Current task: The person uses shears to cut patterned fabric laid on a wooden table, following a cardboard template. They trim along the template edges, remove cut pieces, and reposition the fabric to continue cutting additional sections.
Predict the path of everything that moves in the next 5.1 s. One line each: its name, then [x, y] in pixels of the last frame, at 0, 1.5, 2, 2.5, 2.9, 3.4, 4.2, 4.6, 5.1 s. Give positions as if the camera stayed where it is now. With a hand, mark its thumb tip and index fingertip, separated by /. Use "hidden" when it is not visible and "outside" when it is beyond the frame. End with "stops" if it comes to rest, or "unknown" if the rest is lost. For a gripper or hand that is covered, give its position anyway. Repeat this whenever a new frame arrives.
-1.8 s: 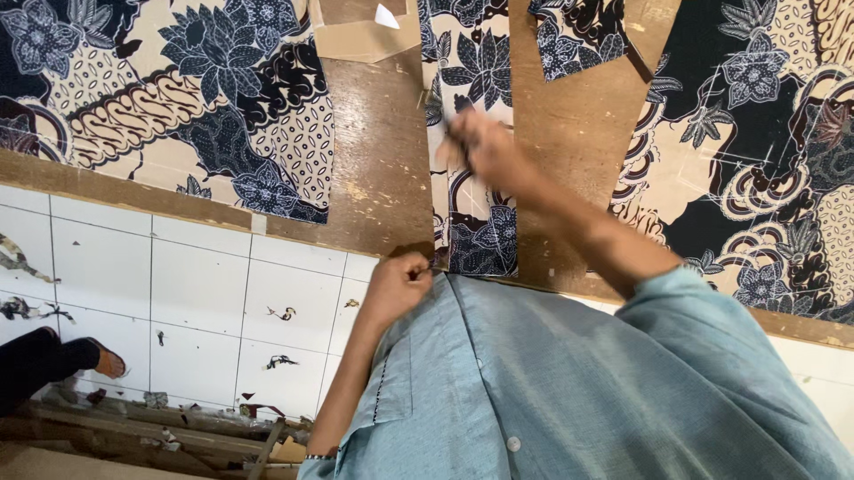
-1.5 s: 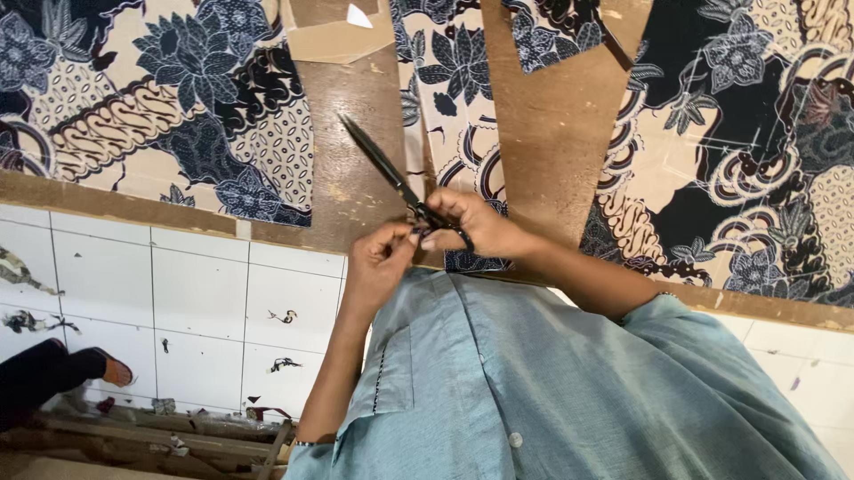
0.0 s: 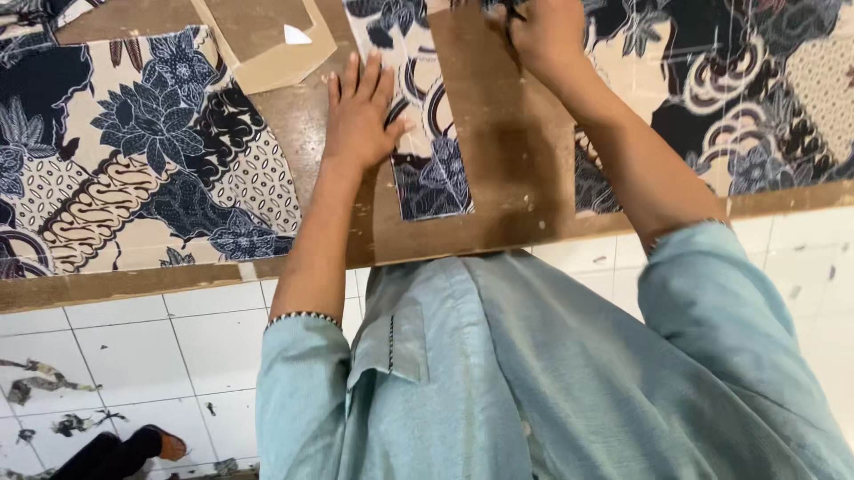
black tailor's shears: [510, 11] [492, 266] [485, 257] [483, 254] [474, 243] [463, 226] [455, 201] [453, 185] [450, 193]
batik collar strip: [414, 100] [412, 131] [414, 135] [417, 132] [416, 129] [411, 122] [408, 92] [404, 70] [404, 91]
left hand: [409, 126]/[388, 69] [433, 226]/[428, 202] [434, 225]/[428, 199] [436, 228]/[429, 198] [435, 231]/[429, 199] [431, 229]/[427, 198] [426, 191]/[412, 140] stops
right hand: [510, 26]/[517, 16] [490, 293]/[504, 294] [483, 287]/[499, 290] [474, 276]/[491, 279] [466, 265]/[481, 266] [454, 248]/[466, 250] [449, 218]/[455, 227] [454, 215]/[467, 221] [448, 217]/[460, 224]

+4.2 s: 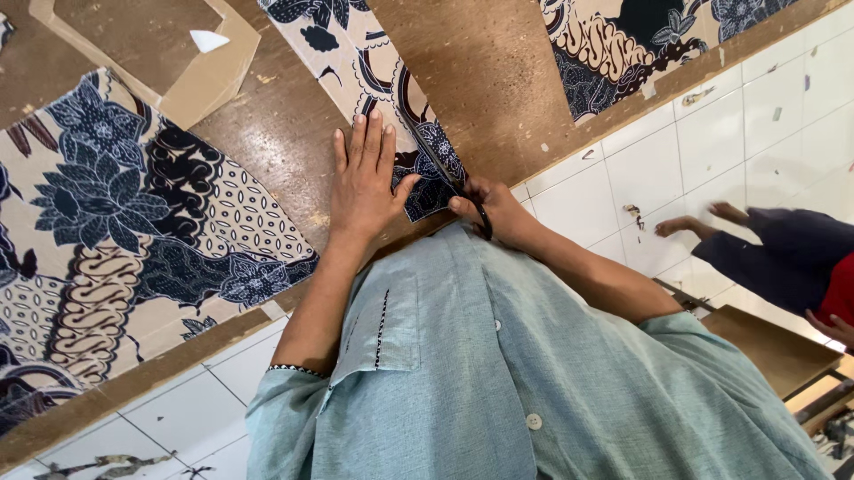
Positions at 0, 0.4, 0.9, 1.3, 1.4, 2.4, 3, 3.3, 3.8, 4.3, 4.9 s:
black tailor's shears: [451, 180] [444, 162] [443, 172] [440, 170] [434, 163] [408, 126] [397, 103] [391, 93] [372, 64] [361, 48] [340, 24]
batik collar strip: [367, 80] [356, 57] [363, 79] [359, 78] [360, 78] [352, 65] [353, 65] [356, 72] [348, 67] [340, 65] [333, 56]
left hand: [418, 177]/[387, 127] [419, 171]/[385, 118] [417, 176]/[385, 124] [418, 176]/[380, 122] [418, 177]/[379, 121] [413, 177]/[381, 117] [390, 130]/[348, 72] [363, 86]/[307, 18] [361, 85]/[302, 15] [308, 11]/outside [312, 1]/outside
right hand: [450, 202]/[458, 206] [454, 196]/[469, 194] [449, 200]/[462, 200] [443, 199]/[456, 200] [443, 198]/[456, 200] [416, 156]/[429, 161] [401, 129]/[418, 143] [390, 113]/[409, 125] [376, 94]/[398, 107] [367, 80]/[386, 94] [339, 46]/[363, 67]

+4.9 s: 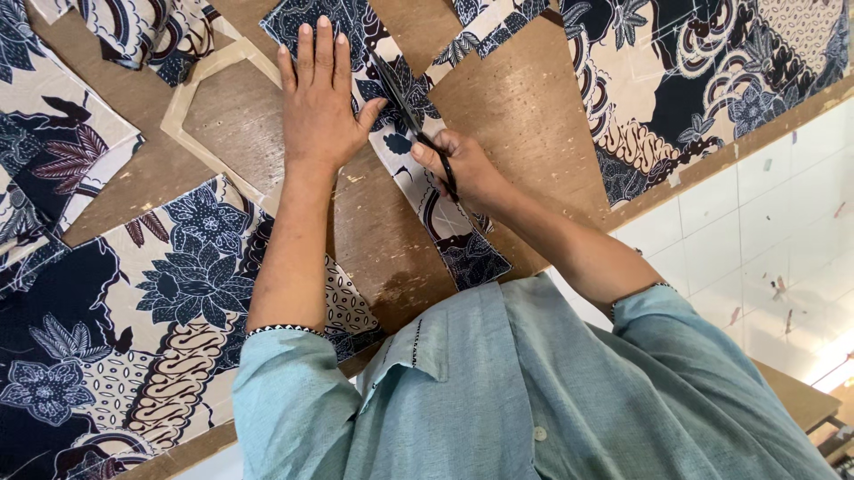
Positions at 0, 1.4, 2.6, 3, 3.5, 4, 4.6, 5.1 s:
black tailor's shears: [414, 127] [390, 82] [373, 55] [416, 88] [539, 137] [535, 122] [494, 139] [465, 138]
batik collar strip: [398, 147] [396, 140] [401, 140] [400, 145] [431, 140] [416, 131] [368, 203] [343, 263]
tapered blue batik offcut: hidden [453, 185] [453, 185] [419, 104] [491, 91] [446, 41] stops
left hand: [384, 102]/[338, 36] [381, 102]/[336, 31] [387, 103]/[337, 33] [387, 100]/[335, 30] [440, 154]/[409, 112] [424, 147]/[425, 144] [312, 215]/[316, 212] [321, 283]/[321, 278]
right hand: [415, 147]/[427, 159] [380, 98]/[398, 117] [371, 60]/[381, 87] [406, 101]/[422, 113] [528, 179]/[557, 175] [532, 164]/[558, 162] [505, 177]/[533, 162] [484, 178]/[508, 150]

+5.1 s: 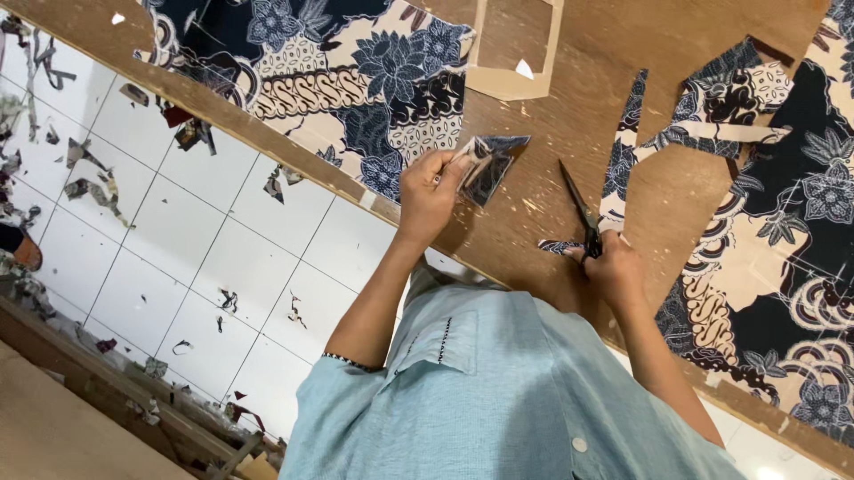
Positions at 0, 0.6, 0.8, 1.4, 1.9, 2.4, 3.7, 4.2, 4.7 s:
black tailor's shears: [583, 213] [548, 170] stops
batik collar strip: [486, 163] [443, 184] [435, 180] [404, 159] [387, 25] outside outside outside [551, 107]
stack of long batik pieces: hidden hidden hidden outside outside outside outside outside [495, 41]
left hand: [462, 160]/[460, 160] [409, 196]/[418, 195] [413, 203]/[423, 198] [280, 120]/[276, 100] [271, 93]/[261, 55] [246, 59]/[245, 48] outside outside [333, 30]/outside
right hand: [568, 251]/[599, 250] [500, 220]/[525, 188] [434, 222]/[442, 184] [414, 154]/[413, 144] [408, 18]/outside outside outside unknown

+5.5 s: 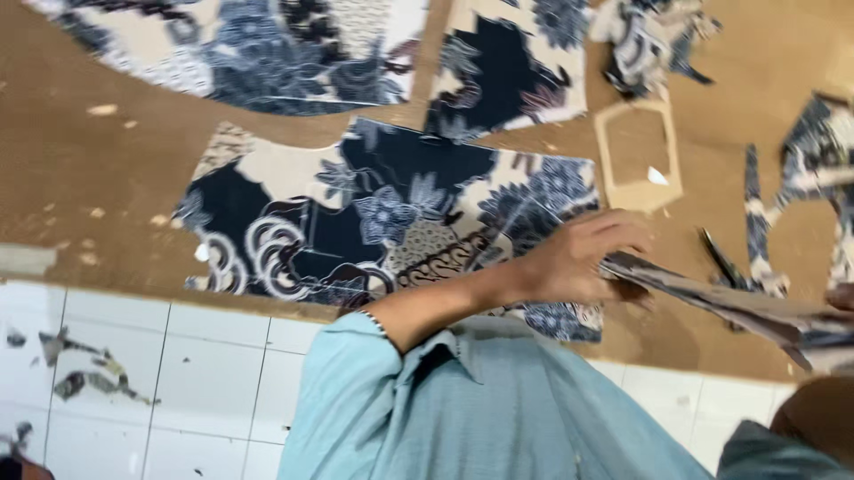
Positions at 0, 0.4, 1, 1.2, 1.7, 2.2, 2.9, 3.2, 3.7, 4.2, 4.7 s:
batik collar strip: [734, 307] [694, 274] [647, 169] [624, 161] [570, 197] [500, 244] [433, 225] [454, 219] [460, 204] [476, 145] [472, 106]
stack of long batik pieces: [734, 307] [695, 286] [649, 180] [625, 172] [569, 205] [505, 245] [444, 226] [464, 220] [467, 205] [479, 145] [472, 106]
bunch of batik scraps: [647, 43] [647, 43] [647, 43] [647, 43] [647, 43] [647, 43] [647, 43] [647, 43] [647, 43] [647, 43] [681, 70]
left hand: [646, 307]/[652, 248] [637, 292]/[652, 234] [595, 273]/[602, 246] [569, 254]/[577, 238] [499, 178]/[512, 182] [503, 252]/[522, 232] [409, 253]/[408, 237] [427, 256]/[423, 239] [433, 253]/[430, 236] [423, 244]/[421, 224] [429, 236]/[428, 216]
right hand: [724, 200]/[738, 172] [715, 137]/[721, 119] [703, 84]/[701, 84] [715, 62]/[709, 70] [660, 283]/[653, 276] [525, 280]/[535, 224] [520, 257]/[516, 234] [546, 246]/[548, 221] [562, 244]/[567, 223] [554, 168]/[563, 143] [585, 98]/[629, 62]

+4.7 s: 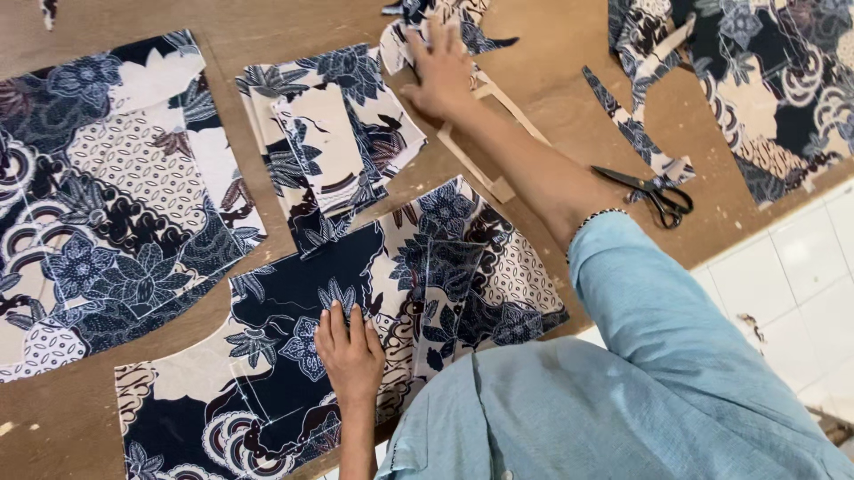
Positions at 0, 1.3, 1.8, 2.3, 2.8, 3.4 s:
bunch of batik scraps: [447, 27] [608, 50] [647, 80] stops
small folded batik piece: hidden [471, 36] [475, 39] [604, 101] [626, 171] [606, 189]
left hand: [367, 324]/[353, 308] [413, 314]/[396, 297] [439, 316]/[420, 299] [420, 310]/[401, 292] [428, 299]/[408, 285] [605, 267]/[596, 255]
right hand: [408, 93]/[415, 35] [592, 42]/[599, 25] [488, 27]/outside [616, 133]/[614, 115] [631, 171]/[629, 153] [590, 190]/[588, 177]

